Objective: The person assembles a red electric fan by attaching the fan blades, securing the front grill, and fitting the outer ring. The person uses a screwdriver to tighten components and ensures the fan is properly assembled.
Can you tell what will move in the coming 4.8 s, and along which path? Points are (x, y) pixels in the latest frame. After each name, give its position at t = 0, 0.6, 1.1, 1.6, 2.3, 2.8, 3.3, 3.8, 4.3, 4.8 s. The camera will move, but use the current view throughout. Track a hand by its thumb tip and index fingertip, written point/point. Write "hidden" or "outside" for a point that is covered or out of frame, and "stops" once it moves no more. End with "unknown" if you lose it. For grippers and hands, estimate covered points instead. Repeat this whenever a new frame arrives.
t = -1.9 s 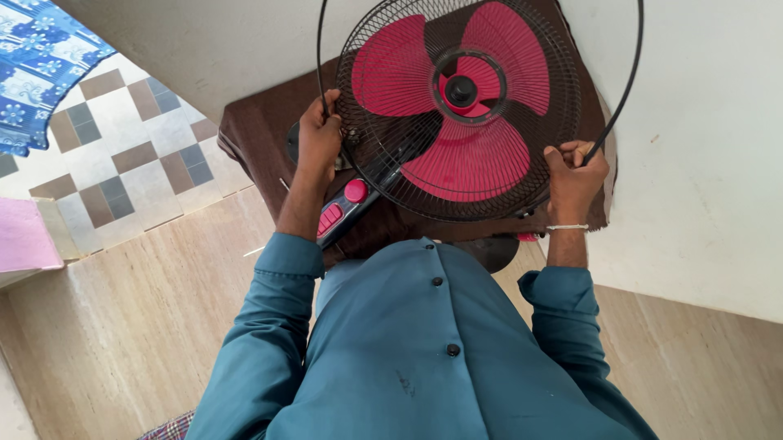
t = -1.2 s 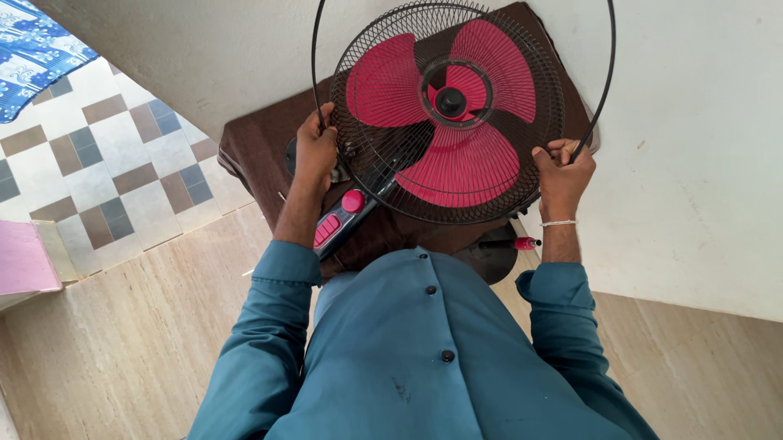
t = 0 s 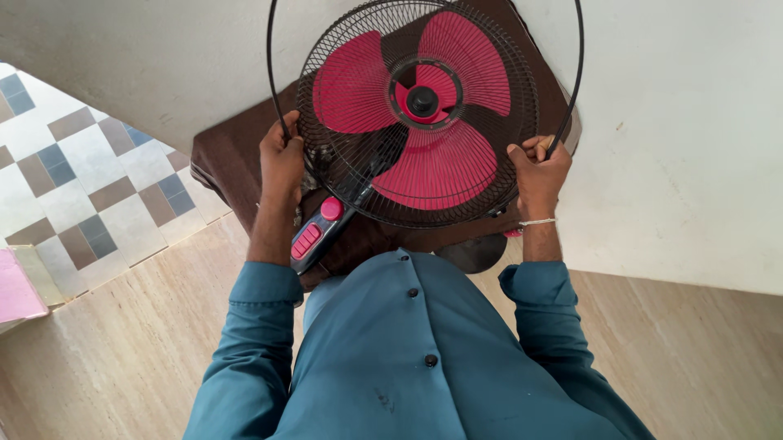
black outer grill ring: (426, 67) (426, 67) (423, 64) (422, 65) (419, 70) (418, 69) (416, 62) (413, 59) stops

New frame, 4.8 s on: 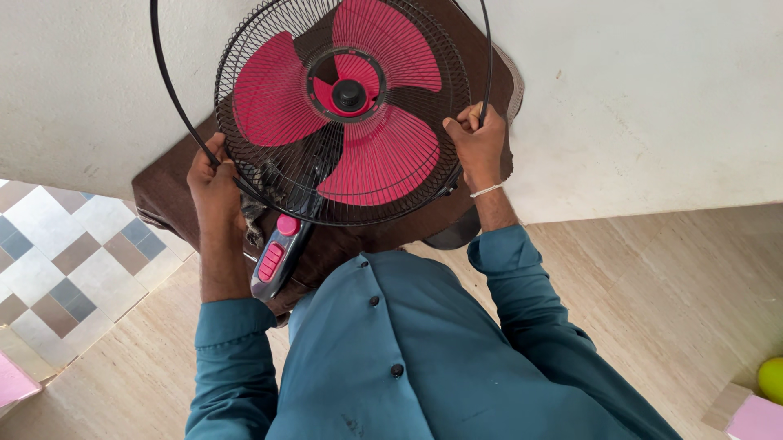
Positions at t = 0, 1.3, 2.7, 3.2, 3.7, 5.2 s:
black outer grill ring: (323, 61) (340, 102) (277, 109) (280, 83) (344, 85) (350, 106)
left hand: (229, 163)/(222, 137) (201, 161)/(196, 144) (135, 228)/(126, 208) (201, 246)/(162, 209) (212, 195)/(197, 170) (241, 170)/(236, 161)
right hand: (445, 122)/(464, 124) (490, 107)/(476, 119) (471, 92)/(479, 70) (459, 105)/(474, 87) (494, 149)/(516, 124) (483, 123)/(489, 108)

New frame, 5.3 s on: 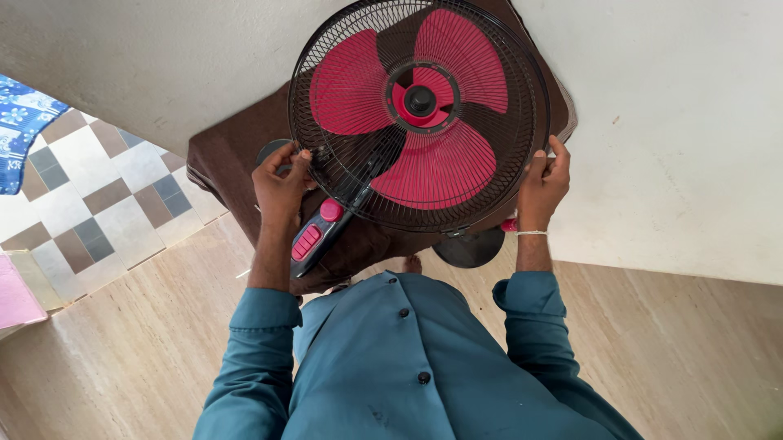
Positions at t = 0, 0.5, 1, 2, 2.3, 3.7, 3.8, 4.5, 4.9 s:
right hand: (540, 151)/(550, 137) (535, 153)/(546, 137) (532, 157)/(543, 140) (531, 153)/(532, 140) (529, 150)/(529, 138) (528, 152)/(532, 137) stops

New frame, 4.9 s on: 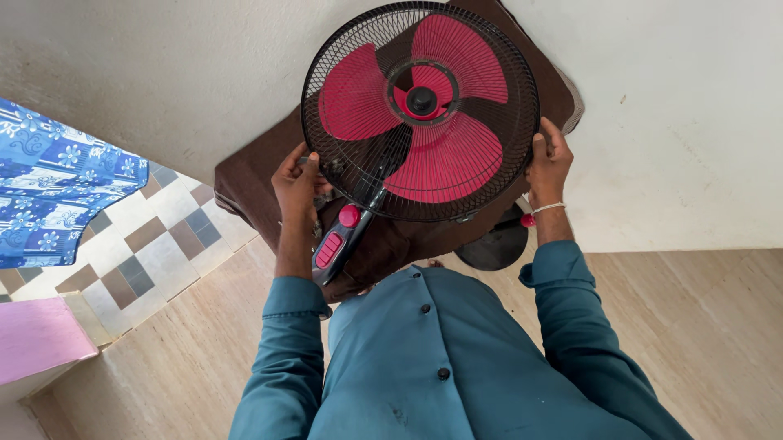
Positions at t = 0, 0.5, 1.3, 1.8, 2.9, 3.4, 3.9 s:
black outer grill ring: (420, 111) (426, 110) (423, 115) (434, 122) stops
black wire front grill: (422, 99) (422, 99) (422, 99) (422, 99) (446, 93) stops
left hand: (316, 154)/(309, 143) (318, 155)/(309, 140) (318, 157)/(308, 144) (328, 164)/(318, 150) (334, 164)/(328, 154) stops
right hand: (536, 135)/(541, 119) (541, 140)/(546, 125) (553, 103)/(555, 95) (473, 6)/(469, 4) (428, 17)/(426, 18) (432, 7)/(435, 17) (431, 10)/(430, 14)

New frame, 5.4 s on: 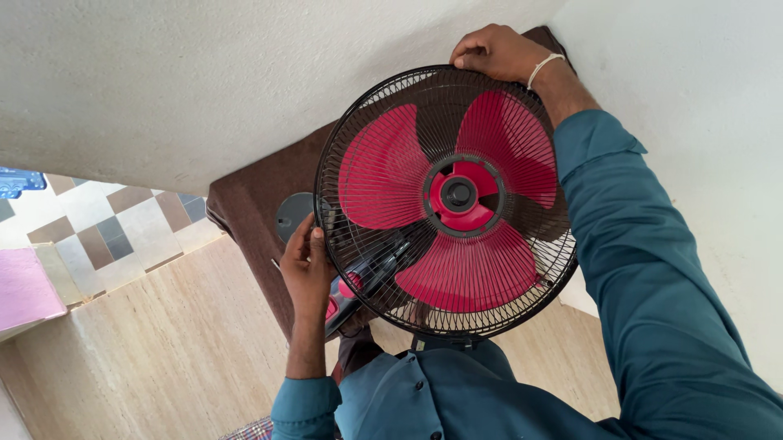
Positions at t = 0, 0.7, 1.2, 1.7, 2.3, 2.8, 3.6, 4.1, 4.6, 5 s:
black outer grill ring: (448, 200) (453, 200) (452, 197) (454, 199) (453, 194) (451, 202) (445, 194) (439, 194) (449, 217) (472, 205)
black wire front grill: (460, 197) (462, 197) (464, 194) (461, 192) (454, 184) (450, 184) (440, 178) (434, 180) (454, 195) (485, 177)
electric fan with red blades: (450, 205) (450, 205) (450, 205) (450, 205) (450, 205) (450, 205) (450, 205) (450, 205) (446, 229) (457, 219)
left hand: (318, 230)/(315, 214) (320, 227)/(317, 212) (319, 225)/(317, 209) (319, 221)/(317, 208) (315, 217)/(314, 204) (315, 218)/(311, 203) (311, 215)/(308, 200) (306, 216)/(304, 202) (320, 219)/(319, 206) (339, 205)/(332, 192)
right hand: (458, 64)/(454, 60) (459, 57)/(462, 55) (458, 57)/(454, 53) (498, 59)/(501, 35) (459, 335)/(455, 285) (450, 339)/(445, 293) (576, 162)/(588, 145) (574, 152)/(570, 151) (579, 178)/(578, 167) (602, 177)/(597, 164)

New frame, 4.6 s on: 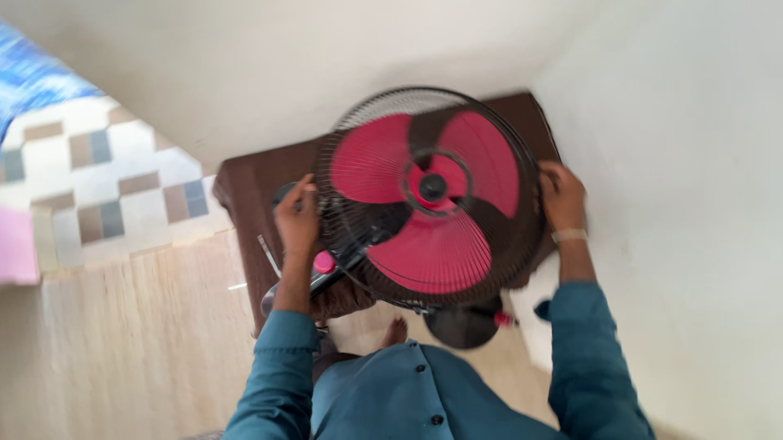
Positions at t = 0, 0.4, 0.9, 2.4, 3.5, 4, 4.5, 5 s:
black outer grill ring: (428, 198) (449, 192) (442, 165) (411, 158) (447, 146) (450, 144) (450, 145) (449, 155)
black wire front grill: (434, 187) (456, 178) (447, 146) (416, 137) (456, 129) (457, 126) (459, 129) (464, 140)
electric fan with red blades: (425, 198) (435, 195) (424, 168) (385, 163) (441, 156) (453, 153) (448, 152) (449, 163)
left hand: (310, 187)/(310, 177) (328, 178)/(324, 167) (327, 169)/(319, 156) (340, 186)/(333, 167) (359, 208)/(332, 169) (338, 196)/(327, 163) (320, 119)/(339, 109) (344, 77)/(357, 67)
right hand: (543, 175)/(543, 166) (563, 177)/(559, 167) (554, 154)/(548, 139) (397, 247)/(377, 206) (556, 146)/(571, 128) (574, 140)/(576, 128) (576, 132)/(563, 128) (573, 132)/(566, 132)

